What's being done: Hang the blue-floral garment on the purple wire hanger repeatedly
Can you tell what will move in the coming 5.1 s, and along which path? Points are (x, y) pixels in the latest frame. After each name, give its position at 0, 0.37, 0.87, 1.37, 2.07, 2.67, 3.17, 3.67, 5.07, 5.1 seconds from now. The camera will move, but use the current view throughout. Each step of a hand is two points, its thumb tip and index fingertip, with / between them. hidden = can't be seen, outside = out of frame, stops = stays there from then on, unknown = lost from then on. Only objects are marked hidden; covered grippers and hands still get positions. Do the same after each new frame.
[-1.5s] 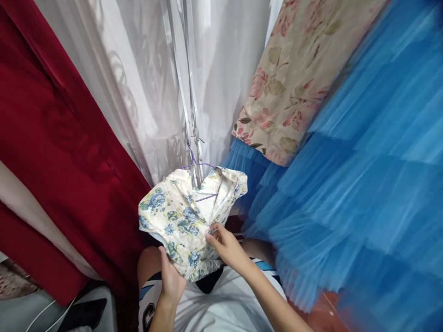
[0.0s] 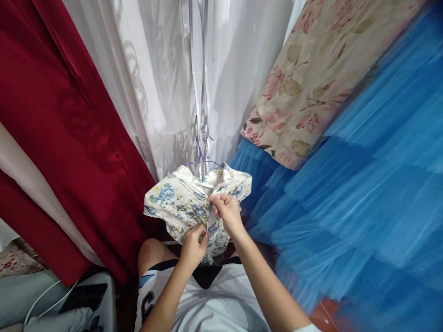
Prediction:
white blue-floral garment: (197, 207) (198, 206) (197, 209) (203, 222) (238, 242) (216, 215) (199, 208) (200, 211) stops
purple wire hanger: (201, 166) (201, 166) (201, 166) (201, 166) (201, 166) (201, 166) (201, 166) (196, 168) (184, 162) (181, 165)
left hand: (208, 235)/(207, 241) (199, 220)/(199, 218) (181, 174)/(183, 175) (166, 210)/(169, 213) (223, 241)/(227, 240) (190, 220)/(189, 219) (144, 187)/(147, 187) (169, 169)/(170, 160) (176, 164)/(175, 166) (175, 165)/(175, 167)
right hand: (210, 198)/(210, 207) (204, 174)/(205, 183) (201, 191)/(205, 197) (204, 224)/(208, 230) (241, 222)/(241, 223) (226, 179)/(216, 171) (223, 180)/(215, 174) (232, 186)/(226, 184) (230, 166)/(229, 174) (228, 169)/(226, 177)

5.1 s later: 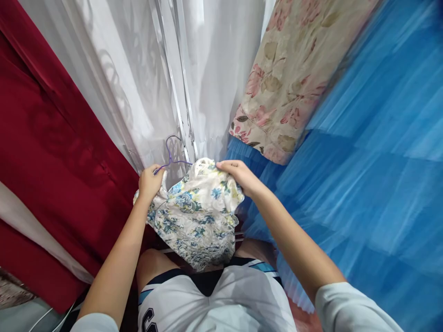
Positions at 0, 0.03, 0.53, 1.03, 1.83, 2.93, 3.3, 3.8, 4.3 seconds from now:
white blue-floral garment: (196, 214) (194, 216) (130, 270) (204, 214) (200, 215) (205, 212) (206, 218) (199, 204) (219, 201)
purple wire hanger: (171, 168) (169, 170) (171, 202) (212, 162) (195, 167) stops
left hand: (165, 170)/(164, 172) (164, 171)/(164, 173) (207, 182)/(197, 198) (158, 192)/(175, 186) (179, 239)/(176, 230) (214, 245)/(219, 245) (196, 186)/(198, 183) (149, 177)/(152, 179) (181, 213)/(183, 212)
right hand: (217, 167)/(217, 176) (214, 171)/(215, 179) (215, 208)/(209, 206) (258, 188)/(255, 186) (201, 229)/(201, 238) (204, 176)/(199, 182) (201, 187)/(201, 197) (209, 207)/(208, 216) (239, 213)/(235, 219)

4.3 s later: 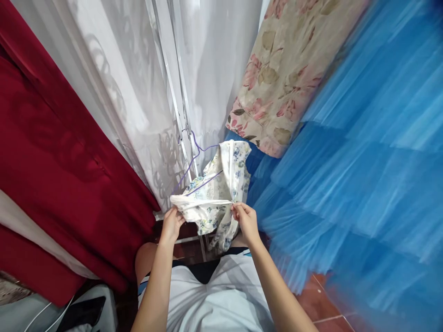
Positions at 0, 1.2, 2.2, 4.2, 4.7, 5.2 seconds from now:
white blue-floral garment: (216, 194) (224, 241) (201, 205) hidden hidden (185, 218)
purple wire hanger: (202, 164) (202, 164) (199, 159) hidden hidden (178, 168)
left hand: (178, 205)/(180, 205) (227, 220)/(231, 223) (157, 189)/(159, 190) unknown
right hand: (235, 204)/(231, 210) (226, 209)/(213, 219) (232, 175)/(234, 154) (230, 311)/(193, 262) (222, 255)/(213, 257) (202, 234)/(206, 238)

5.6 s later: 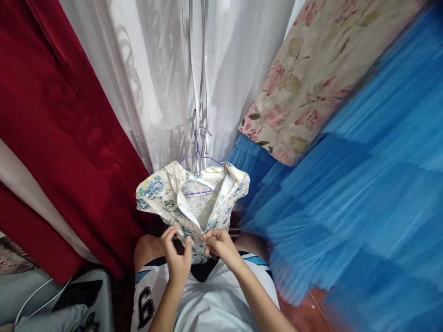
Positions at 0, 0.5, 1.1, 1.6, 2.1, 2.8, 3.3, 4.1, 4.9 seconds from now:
white blue-floral garment: (194, 207) (193, 204) (197, 208) (193, 202) (211, 208) (236, 217) (204, 208) (205, 204) (138, 254)
purple wire hanger: (199, 168) (199, 168) (199, 168) (199, 168) (199, 168) (199, 168) (199, 168) (199, 156) (173, 195)
left hand: (189, 238)/(178, 229) (201, 237)/(203, 239) (198, 173)/(200, 176) (166, 162)/(164, 160) unknown
right hand: (204, 239)/(202, 243) (204, 177)/(203, 183) (200, 182)/(204, 188) (200, 189)/(201, 194) (207, 218)/(207, 221) (246, 182)/(244, 181) (217, 171)/(212, 165) (242, 170)/(243, 179) (219, 201)/(214, 195)

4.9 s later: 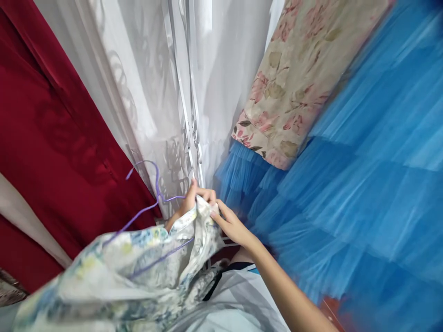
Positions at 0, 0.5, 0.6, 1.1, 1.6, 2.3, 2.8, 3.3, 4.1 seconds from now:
white blue-floral garment: (132, 277) (206, 215) (201, 210) (203, 221) (204, 214) (210, 214) (209, 207) (229, 205) (225, 252)
purple wire hanger: (158, 214) (218, 167) (204, 163) (206, 174) stops
left hand: (194, 178)/(198, 203) (161, 203)/(181, 198) (158, 212)/(171, 204) (182, 240)/(180, 235) (201, 251)/(197, 248) (205, 219)/(206, 215) (164, 169)/(167, 171) unknown
right hand: (214, 210)/(210, 205) (264, 187)/(255, 191) (254, 180)/(247, 186) (225, 231)/(223, 237) (202, 245)/(203, 259) (209, 184)/(205, 193) (204, 202)/(203, 211) (234, 219)/(230, 226) (223, 224)/(220, 231)

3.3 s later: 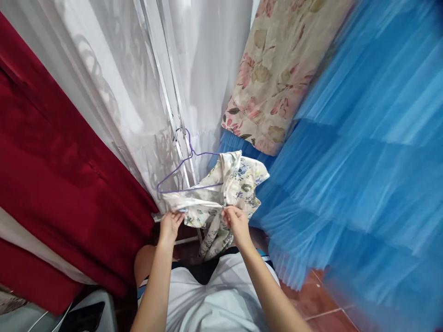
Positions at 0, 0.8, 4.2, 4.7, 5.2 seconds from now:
white blue-floral garment: (221, 196) (218, 240) hidden hidden (183, 213)
purple wire hanger: (194, 169) (194, 169) hidden hidden (185, 169)
right hand: (226, 208)/(223, 216) (214, 215)/(212, 221) outside/(181, 255) (208, 297)/(195, 269) (200, 230)/(202, 231)

